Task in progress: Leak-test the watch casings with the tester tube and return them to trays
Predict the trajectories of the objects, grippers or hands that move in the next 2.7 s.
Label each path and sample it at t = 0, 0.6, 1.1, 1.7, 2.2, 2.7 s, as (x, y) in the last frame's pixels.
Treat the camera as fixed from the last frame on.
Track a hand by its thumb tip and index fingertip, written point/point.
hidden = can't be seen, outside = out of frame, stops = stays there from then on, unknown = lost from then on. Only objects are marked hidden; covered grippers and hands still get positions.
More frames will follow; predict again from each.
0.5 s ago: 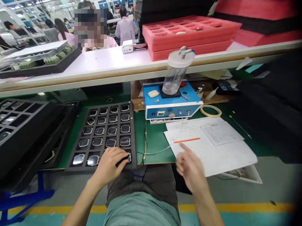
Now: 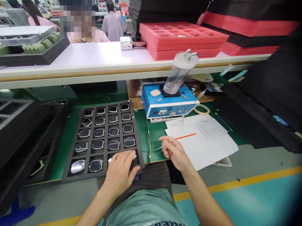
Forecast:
silver watch casing: (133, 155) (130, 143) (142, 135) (137, 132) (133, 131) (132, 129)
thin clear tester tube: (173, 142) (187, 147) (155, 118) (176, 131) (172, 138) (175, 134)
black foam tray of watch casings: (105, 137) (105, 134) (112, 128) stops
left hand: (134, 164)/(136, 154) (130, 155)/(133, 152) (141, 144)/(139, 139) (134, 136)/(134, 130) (133, 132)/(128, 126) (133, 131)/(128, 130)
right hand: (163, 142)/(160, 143) (181, 141)/(176, 147) (150, 117)/(142, 121) (151, 115)/(144, 115) (145, 127)/(141, 127) (147, 127)/(143, 127)

